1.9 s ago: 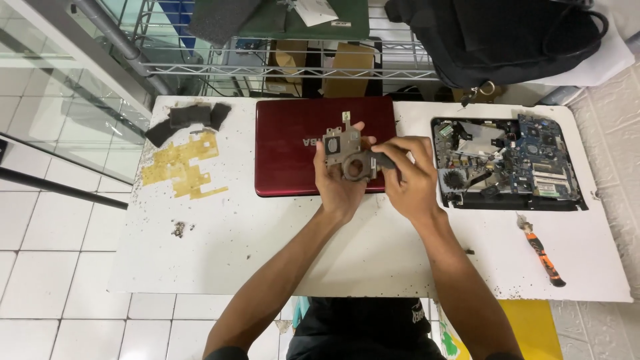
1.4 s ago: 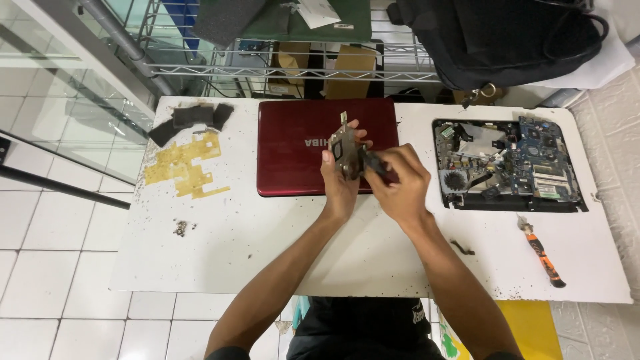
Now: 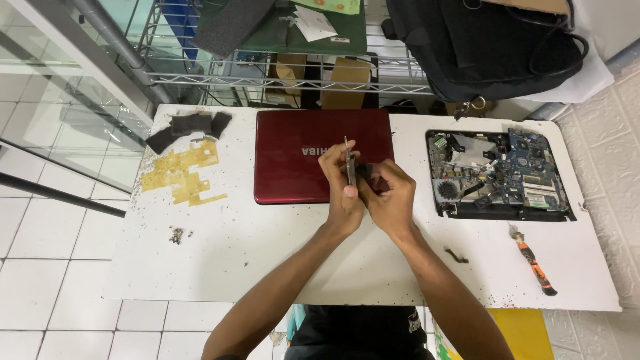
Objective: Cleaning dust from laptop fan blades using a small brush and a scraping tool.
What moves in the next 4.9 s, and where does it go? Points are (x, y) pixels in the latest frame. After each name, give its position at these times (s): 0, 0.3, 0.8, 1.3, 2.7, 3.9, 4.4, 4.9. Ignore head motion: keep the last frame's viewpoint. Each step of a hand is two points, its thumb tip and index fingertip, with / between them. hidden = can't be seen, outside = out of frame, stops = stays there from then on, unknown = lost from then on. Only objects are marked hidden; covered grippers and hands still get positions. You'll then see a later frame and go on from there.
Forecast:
metal laptop heatsink with fan housing: (350, 168) (350, 167) (340, 164) (351, 170) (339, 161) (363, 178) (345, 163) (338, 161)
black foam sponge piece: (365, 172) (367, 168) (359, 175) (361, 174) (358, 187) (372, 182) (363, 177) (356, 190)
left hand: (348, 193)/(349, 144) (347, 193)/(350, 144) (335, 187)/(342, 144) (352, 195)/(351, 148) (319, 176)/(345, 136) (365, 215)/(369, 155) (334, 187)/(349, 140) (314, 162)/(342, 134)
right hand: (364, 178)/(363, 181) (363, 179)/(362, 183) (355, 182)/(356, 187) (357, 184)/(358, 191) (355, 190)/(347, 189) (369, 167)/(371, 171) (351, 183)/(349, 183) (359, 191)/(350, 188)

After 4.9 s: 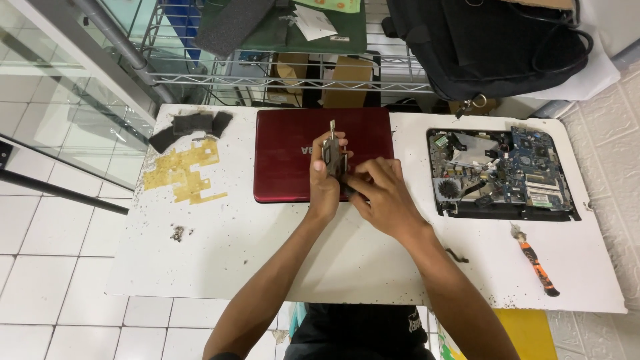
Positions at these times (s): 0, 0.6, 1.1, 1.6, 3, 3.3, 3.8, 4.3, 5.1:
metal laptop heatsink with fan housing: (334, 157) (328, 155) (335, 157) (337, 158) (330, 156) (331, 158) (330, 158) (341, 170) (337, 153)
black foam sponge piece: (352, 187) (375, 162) (388, 163) (391, 165) (387, 159) (385, 169) (354, 189) (360, 183) (355, 190)
left hand: (309, 158)/(339, 131) (302, 152)/(334, 128) (311, 154)/(342, 134) (312, 154)/(345, 134) (295, 155)/(340, 126) (294, 162)/(343, 128) (295, 166)/(340, 131) (334, 212)/(350, 145) (313, 152)/(356, 145)
right hand: (356, 188)/(346, 184) (371, 166)/(367, 162) (377, 156)/(384, 166) (393, 148)/(386, 172) (377, 158)/(381, 156) (372, 161)/(374, 156) (349, 186)/(341, 183) (345, 185)/(341, 183) (357, 179)/(339, 175)

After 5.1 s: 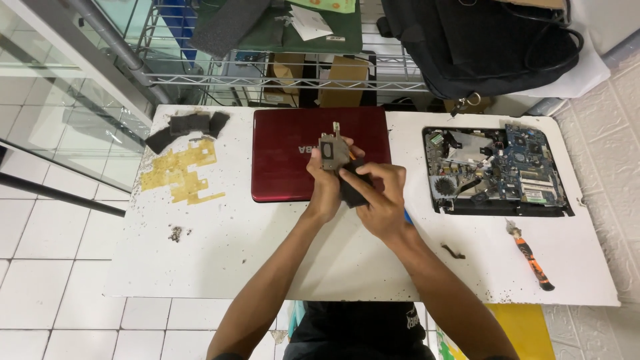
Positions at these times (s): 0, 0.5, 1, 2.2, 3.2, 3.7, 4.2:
metal laptop heatsink with fan housing: (336, 152) (338, 153) (337, 153) (351, 162) (342, 159) (339, 159) (349, 167)
black foam sponge piece: (354, 188) (359, 184) (364, 178) (373, 173) (363, 179) (362, 180) (365, 171)
left hand: (311, 151)/(354, 143) (312, 148)/(353, 147) (314, 150)/(354, 145) (344, 178)/(357, 149) (339, 178)/(345, 142) (318, 165)/(344, 136) (347, 201)/(350, 147)
right hand: (356, 177)/(338, 173) (351, 172)/(344, 175) (348, 171)/(352, 175) (354, 173)/(361, 176) (352, 178)/(360, 194) (351, 189)/(354, 194) (358, 170)/(355, 172)

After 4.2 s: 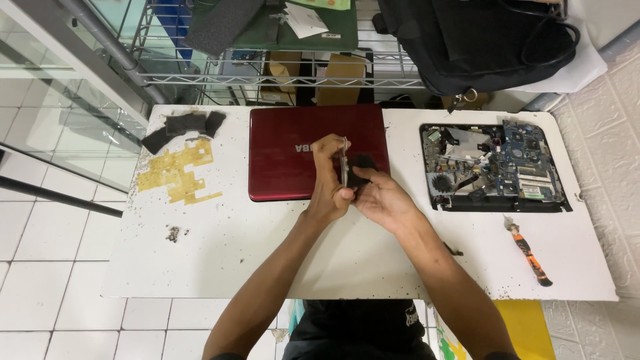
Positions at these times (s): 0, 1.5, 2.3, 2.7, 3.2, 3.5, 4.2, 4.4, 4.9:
metal laptop heatsink with fan housing: (344, 165) (327, 157) (346, 171) (310, 148) (324, 149) (320, 157) (332, 242) (325, 261) (315, 241)
black foam sponge piece: (361, 169) (352, 191) (367, 167) (388, 153) (355, 171) (389, 154) (381, 156) (377, 157) (448, 171)
left hand: (342, 199)/(345, 145) (305, 163)/(332, 134) (335, 205)/(354, 146) (275, 147)/(314, 126) (300, 150)/(335, 135) (285, 157)/(324, 132) (281, 267)/(298, 192) (280, 285)/(297, 198) (297, 300)/(289, 210)
right hand: (354, 167)/(351, 170) (344, 187)/(339, 189) (364, 163)/(359, 167) (378, 150)/(376, 142) (360, 171)/(340, 172) (389, 153)/(382, 147) (375, 151)/(378, 155) (372, 154)/(374, 156) (415, 183)/(417, 173)

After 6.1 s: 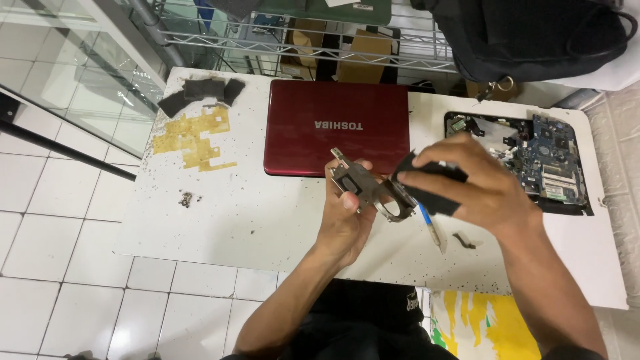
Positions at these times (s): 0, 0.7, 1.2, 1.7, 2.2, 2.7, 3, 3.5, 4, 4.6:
metal laptop heatsink with fan housing: (370, 188) (366, 189) (369, 193) (369, 195) (371, 196) (368, 197) (368, 198) (368, 195) (332, 130) (293, 109)
black foam sponge piece: (430, 186) (416, 200) (419, 182) (417, 195) (415, 200) (412, 207) (426, 197) (418, 204) (407, 198) (388, 196)
left hand: (348, 200)/(351, 168) (364, 200)/(353, 169) (363, 196)/(349, 172) (361, 198)/(352, 177) (364, 197)/(356, 177) (374, 208)/(351, 180) (372, 206)/(350, 178) (372, 207)/(351, 178) (346, 141)/(313, 111) (289, 117)/(269, 93)
right hand: (407, 194)/(401, 179) (403, 199)/(391, 205) (407, 178)/(398, 180) (401, 189)/(396, 193) (399, 197)/(391, 200) (395, 206)/(394, 211) (408, 190)/(408, 199) (405, 202)/(405, 212) (409, 197)/(407, 195) (387, 205)/(386, 191)

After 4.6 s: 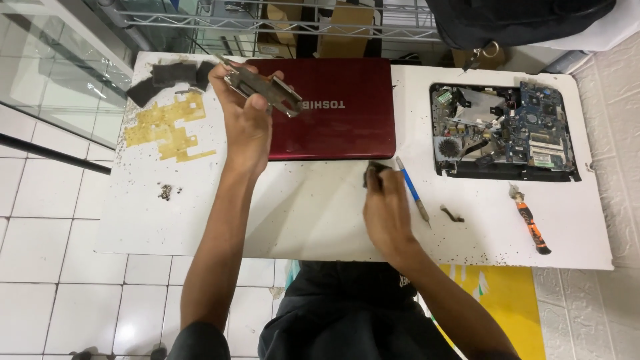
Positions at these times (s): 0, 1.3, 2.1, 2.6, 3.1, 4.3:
metal laptop heatsink with fan housing: (262, 87) (221, 101) (225, 119) (288, 133) (315, 120) (250, 98)
black foam sponge piece: (374, 175) (225, 282) (243, 311) (326, 209) (343, 213) (407, 96)
left hand: (257, 96)/(236, 71) (219, 113)/(193, 80) (222, 134)/(194, 95) (256, 141)/(285, 106) (278, 101)/(332, 95) (263, 107)/(222, 88)
right hand: (372, 184)/(371, 170) (255, 280)/(219, 284) (292, 309)/(233, 311) (339, 235)/(325, 207) (344, 249)/(328, 229) (417, 109)/(412, 89)

